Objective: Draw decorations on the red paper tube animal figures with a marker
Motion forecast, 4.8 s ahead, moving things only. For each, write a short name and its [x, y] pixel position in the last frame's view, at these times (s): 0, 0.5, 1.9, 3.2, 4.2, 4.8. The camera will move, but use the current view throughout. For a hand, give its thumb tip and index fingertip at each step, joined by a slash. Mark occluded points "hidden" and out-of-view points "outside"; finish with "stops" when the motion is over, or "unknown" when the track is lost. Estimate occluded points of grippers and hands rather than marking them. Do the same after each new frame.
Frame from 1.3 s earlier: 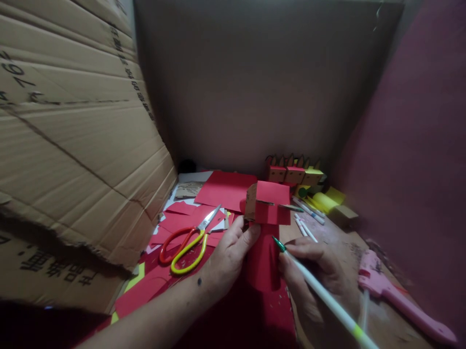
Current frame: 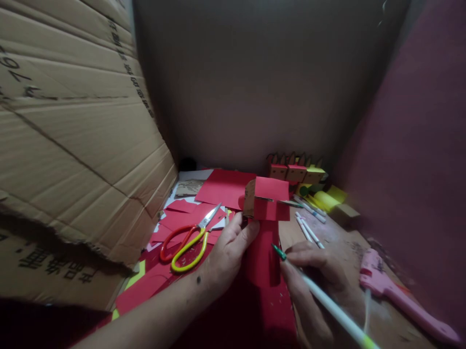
red paper tube animal figure: [264, 227] [262, 226] [266, 230] [269, 234] stops
left hand: [260, 218]/[267, 208] [259, 215]/[267, 206] [262, 221]/[267, 213] [265, 225]/[269, 213] stops
right hand: [284, 266]/[288, 267] [286, 267]/[290, 266] [285, 260]/[289, 256] [286, 257]/[290, 256] [282, 259]/[285, 253] [278, 263]/[279, 258]

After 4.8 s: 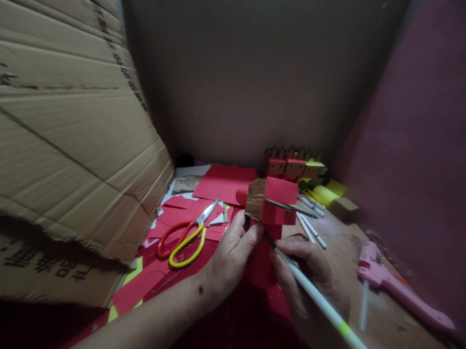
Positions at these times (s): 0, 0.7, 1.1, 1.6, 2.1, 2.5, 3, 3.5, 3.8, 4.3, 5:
white marker with green tip: [317, 294] [336, 296] [336, 290] [335, 288] [336, 288] [336, 286] [340, 289] [342, 289] [343, 291] [344, 295] [339, 303]
left hand: [265, 217]/[273, 206] [260, 214]/[267, 205] [261, 215]/[266, 214] [263, 217]/[266, 216] [261, 217]/[267, 214] [260, 216]/[266, 212] [259, 211]/[268, 217] [260, 212]/[270, 220] [263, 212]/[269, 219] stops
right hand: [276, 257]/[277, 252] [284, 253]/[286, 261] [285, 247]/[287, 249] [285, 247]/[288, 246] [288, 240]/[290, 245] [289, 243]/[291, 246] [292, 244]/[294, 245] [293, 243]/[292, 245] [291, 245]/[292, 248] [291, 248]/[291, 256] [286, 256]/[287, 264]

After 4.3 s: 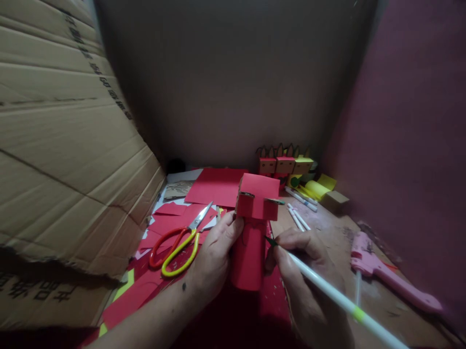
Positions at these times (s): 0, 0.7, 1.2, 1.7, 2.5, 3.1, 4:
white marker with green tip: [330, 290] [325, 299] [339, 287] [335, 281] [336, 288] [328, 296] [325, 300]
right hand: [278, 248]/[278, 256] [274, 256]/[275, 264] [281, 247]/[281, 253] [282, 241]/[281, 248] [277, 247]/[279, 257] [273, 256]/[275, 266] [275, 257]/[276, 265]

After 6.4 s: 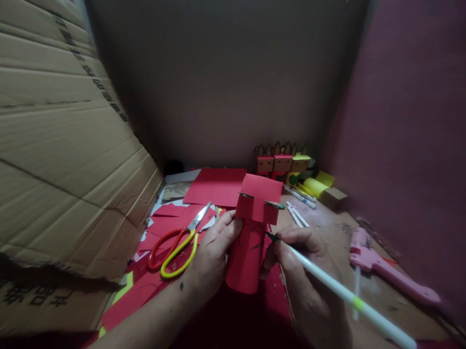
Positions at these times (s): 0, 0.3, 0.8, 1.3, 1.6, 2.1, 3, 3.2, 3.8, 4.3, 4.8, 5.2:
white marker with green tip: [333, 284] [331, 284] [332, 286] [332, 287] [331, 288] [331, 285] [323, 296] [316, 299] [311, 301] [311, 303] [303, 303] [302, 302]
right hand: [279, 245]/[279, 245] [277, 244]/[278, 245] [277, 245]/[277, 251] [277, 246]/[277, 250] [277, 248]/[277, 252] [278, 246]/[278, 248] [271, 255]/[273, 264] [269, 260]/[272, 268] [266, 265]/[267, 267] [263, 268]/[265, 269] [261, 267]/[261, 268] [260, 267]/[260, 268]

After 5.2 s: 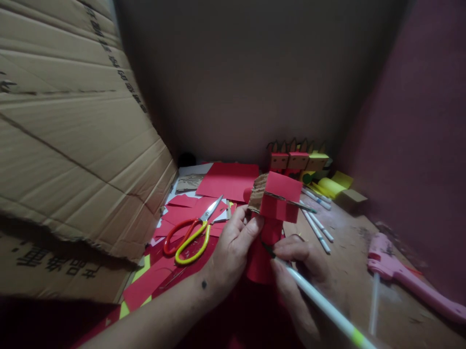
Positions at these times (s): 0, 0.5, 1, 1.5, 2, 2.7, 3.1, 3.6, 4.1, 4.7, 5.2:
white marker with green tip: [322, 301] [327, 300] [334, 301] [339, 298] [332, 301] [337, 297] [332, 301] [337, 296] [341, 300] [340, 295] [341, 295]
right hand: [276, 262]/[277, 262] [281, 261]/[282, 264] [283, 260]/[285, 265] [285, 252]/[287, 258] [283, 260]/[283, 263] [285, 255]/[286, 260] [283, 258]/[283, 260] [285, 255]/[286, 261] [285, 255]/[289, 260] [285, 252]/[286, 256] [287, 250]/[288, 257]

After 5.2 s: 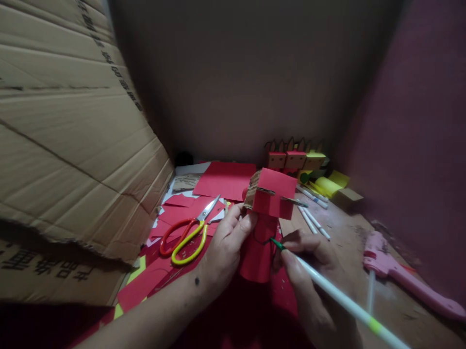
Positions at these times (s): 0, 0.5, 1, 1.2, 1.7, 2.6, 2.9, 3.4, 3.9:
white marker with green tip: [338, 294] [342, 298] [343, 297] [344, 298] [347, 296] [351, 294] [349, 297] [351, 294] [352, 294]
right hand: [284, 250]/[286, 256] [288, 252]/[291, 259] [287, 249]/[290, 253] [288, 252]/[291, 257] [290, 250]/[291, 250] [292, 247]/[294, 246] [289, 252]/[292, 250] [292, 246]/[294, 245] [292, 246]/[295, 245]

